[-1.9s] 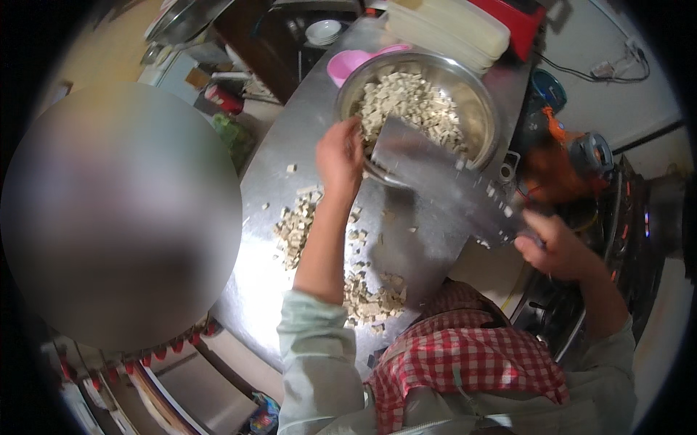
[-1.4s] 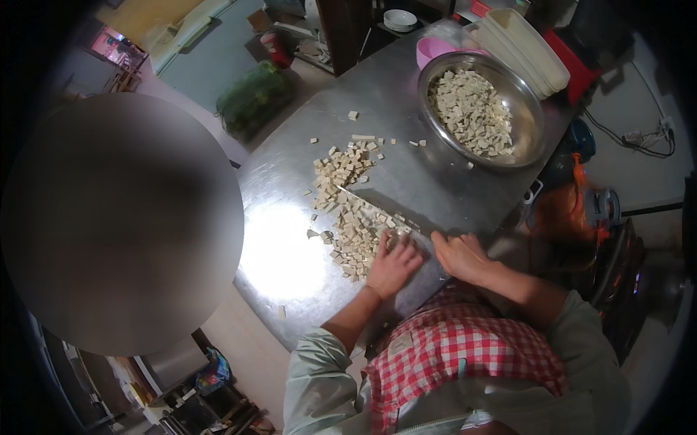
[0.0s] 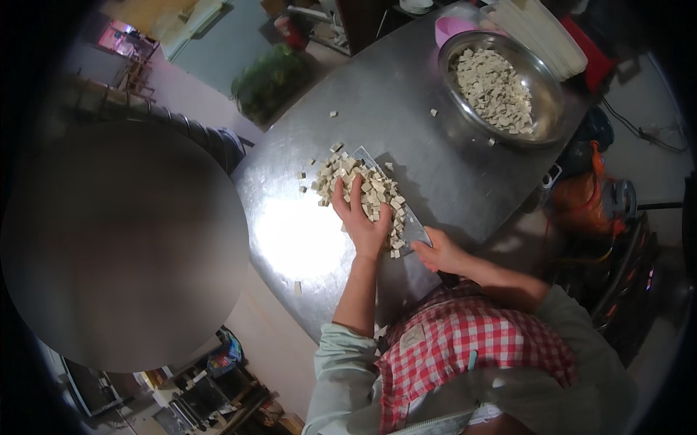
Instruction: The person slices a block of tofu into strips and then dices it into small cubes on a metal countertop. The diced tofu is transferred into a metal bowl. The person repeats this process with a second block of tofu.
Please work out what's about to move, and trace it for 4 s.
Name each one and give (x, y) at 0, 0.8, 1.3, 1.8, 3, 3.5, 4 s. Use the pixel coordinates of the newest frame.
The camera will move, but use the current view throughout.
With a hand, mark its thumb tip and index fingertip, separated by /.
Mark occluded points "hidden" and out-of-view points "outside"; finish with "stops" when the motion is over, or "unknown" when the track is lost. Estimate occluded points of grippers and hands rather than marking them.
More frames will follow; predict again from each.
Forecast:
cleaver with black handle: (399, 212) (545, 120) (591, 125) (598, 130) (405, 83) (347, 230) (428, 199)
pile of diced tofu: (365, 196) (517, 74) (524, 70) (484, 80) (494, 90) stops
small pile of diced tofu: hidden (332, 183) (332, 183) (332, 183) (332, 183) (347, 252) (368, 245)
left hand: (383, 201)/(359, 177) (530, 94)/(536, 82) (587, 99)/(590, 84) (522, 91)/(524, 88) (318, 281)/(289, 279) (335, 249)/(320, 237) (359, 251)/(339, 234)
right hand: (412, 244)/(416, 247) (562, 139)/(565, 143) (615, 155)/(616, 155) (637, 180)/(641, 169) (436, 118)/(432, 104) (409, 221)/(383, 213) (467, 237)/(471, 241)

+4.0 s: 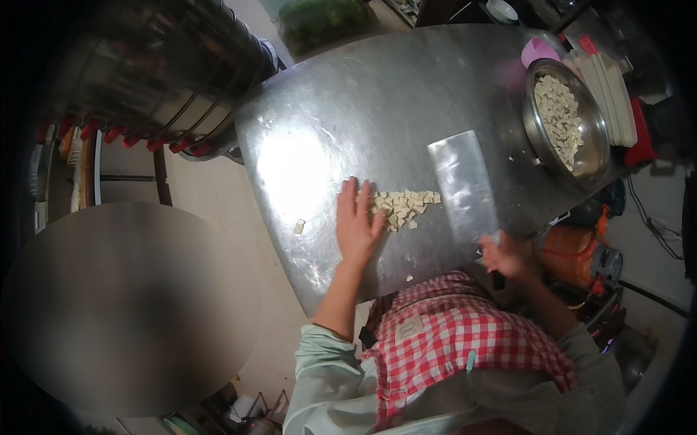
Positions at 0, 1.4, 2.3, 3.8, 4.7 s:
cleaver with black handle: (464, 187) (601, 194) (541, 184) (445, 185) (445, 185)
small pile of diced tofu: (401, 207) (582, 134) hidden hidden hidden
left hand: (380, 210)/(366, 184) (587, 141)/(593, 134) (458, 274)/(474, 255) (519, 189)/(521, 184) (354, 233)/(353, 220)
right hand: (486, 238)/(486, 243) (603, 244)/(601, 245) (557, 273)/(562, 263) (558, 249)/(551, 244) (478, 251)/(471, 249)

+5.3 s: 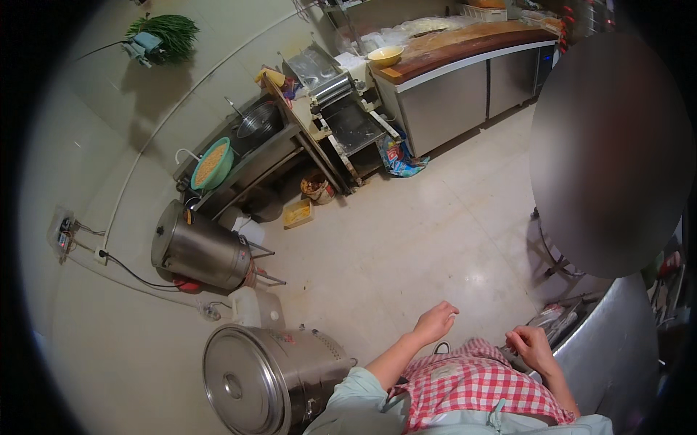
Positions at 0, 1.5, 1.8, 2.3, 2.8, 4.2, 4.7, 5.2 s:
block of tofu: hidden hidden hidden hidden hidden hidden (636, 104) (590, 93)
tofu block in a plastic carrier bag: hidden hidden hidden hidden hidden hidden (665, 112) (627, 100)
clear plastic bag: hidden hidden hidden hidden hidden hidden (638, 99) (590, 88)
left hand: (452, 319)/(456, 313) (515, 93)/(516, 94) (511, 109)/(508, 112) (556, 106)/(554, 108) (617, 119)/(617, 121) unknown
right hand: (511, 337)/(511, 342) (553, 89)/(551, 94) (572, 82)/(570, 86) (612, 118)/(611, 121) (639, 138)/(638, 141) unknown

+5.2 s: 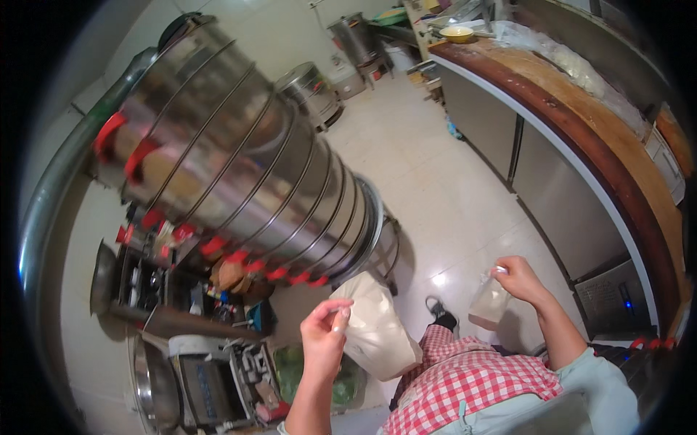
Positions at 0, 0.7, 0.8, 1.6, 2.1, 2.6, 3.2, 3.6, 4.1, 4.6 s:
block of tofu: (489, 304) (525, 210) hidden hidden hidden (265, 96) (216, 139) (223, 157) (228, 161) (238, 172)
tofu block in a plastic carrier bag: (376, 326) (418, 138) (411, 132) (313, 105) (245, 141) (244, 173) (241, 165) stops
clear plastic bag: (491, 296) (528, 210) hidden hidden hidden (272, 99) (220, 149) (232, 166) (236, 175) (253, 172)
left hand: (350, 309)/(352, 303) (399, 102)/(401, 100) (389, 98)/(390, 96) (285, 97)/(283, 96) (211, 132)/(209, 131) (215, 168)/(211, 171) (220, 143)/(217, 145) (239, 150)/(238, 151) (245, 158)/(245, 160) (258, 168)/(261, 170)
right hand: (496, 273)/(500, 275) (533, 200)/(536, 202) (522, 182)/(524, 184) (427, 101)/(431, 102) (350, 93)/(355, 92) (267, 91)/(270, 91) (207, 138)/(209, 139) (219, 157)/(219, 162) (215, 173)/(216, 172) (226, 184)/(226, 186)

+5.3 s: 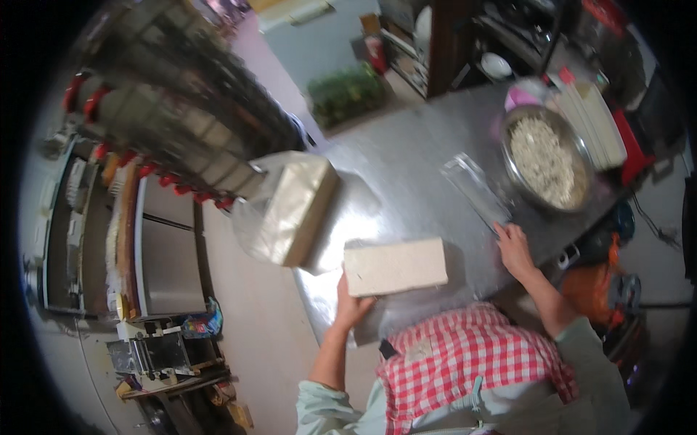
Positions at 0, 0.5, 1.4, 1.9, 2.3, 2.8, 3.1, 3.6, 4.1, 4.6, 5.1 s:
cleaver with black handle: (477, 192) (490, 176) stops
block of tofu: (395, 266) (396, 256) (409, 210) (409, 210) (421, 229) (421, 232) (418, 232) (397, 259) (394, 258) (438, 206) (437, 209)
clear plastic bag: (408, 307) (404, 291) (411, 285) (476, 219) (396, 76) hidden hidden hidden hidden hidden hidden
left hand: (376, 298)/(364, 273) (383, 283)/(357, 250) (370, 326)/(376, 321) (460, 236)/(464, 208) (393, 193)/(384, 182) (399, 233)/(389, 207) (393, 234)/(376, 205) (357, 269)/(377, 263) (350, 270)/(380, 254) (397, 200)/(428, 195) (407, 211)/(426, 210)
right hand: (495, 245)/(493, 227) (400, 279)/(382, 234) (459, 290)/(450, 281) (476, 217)/(469, 191) (404, 71)/(402, 60) (430, 212)/(427, 195) (407, 196)/(410, 202) (394, 247)/(398, 219) (397, 293)/(397, 242) (471, 241)/(472, 214) (511, 231)/(512, 204)

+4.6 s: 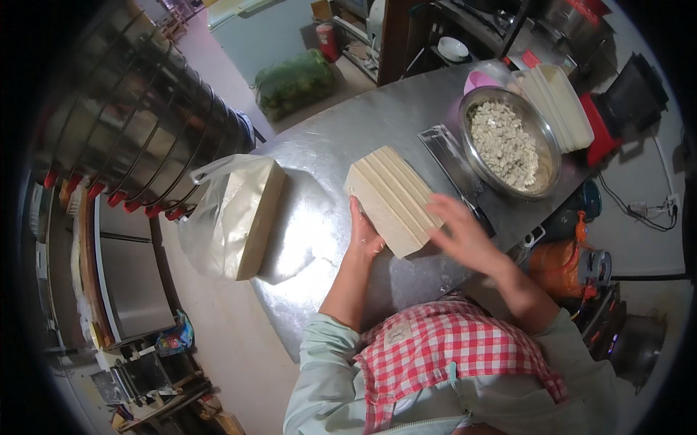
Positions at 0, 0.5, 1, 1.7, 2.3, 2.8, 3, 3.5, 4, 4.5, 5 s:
cleaver with black handle: (451, 165) (449, 159) (418, 201) (384, 212) (385, 218) (369, 234) (378, 211) (384, 206) (387, 216) (369, 231) (387, 204)
block of tofu: (394, 200) (394, 202) (388, 216) (390, 206) (385, 204) (392, 205) (392, 205) (396, 200) stops
tofu slice: hidden hidden hidden hidden (390, 233) (369, 253) (373, 245) (381, 257) stops
tofu slice: hidden hidden hidden hidden hidden hidden hidden hidden (389, 229) (370, 248) (380, 251)
left hand: (350, 196)/(383, 188) (361, 206)/(382, 202) (366, 217)/(367, 215) (372, 213)/(369, 216) (373, 215)/(367, 217) (353, 243)/(354, 238) (346, 241)/(339, 235) (369, 205)/(363, 209) (371, 208)/(366, 212) (349, 239)/(350, 234) (367, 204)/(358, 203)
right hand: (433, 236)/(432, 207) (474, 219)/(474, 192) (469, 248)/(470, 234) (444, 257)/(446, 247) (429, 256)/(436, 249) (420, 272)/(423, 268) (430, 260)/(439, 256) (436, 246)/(447, 243) (434, 252)/(436, 248) (424, 269)/(429, 266) (440, 241)/(449, 237)

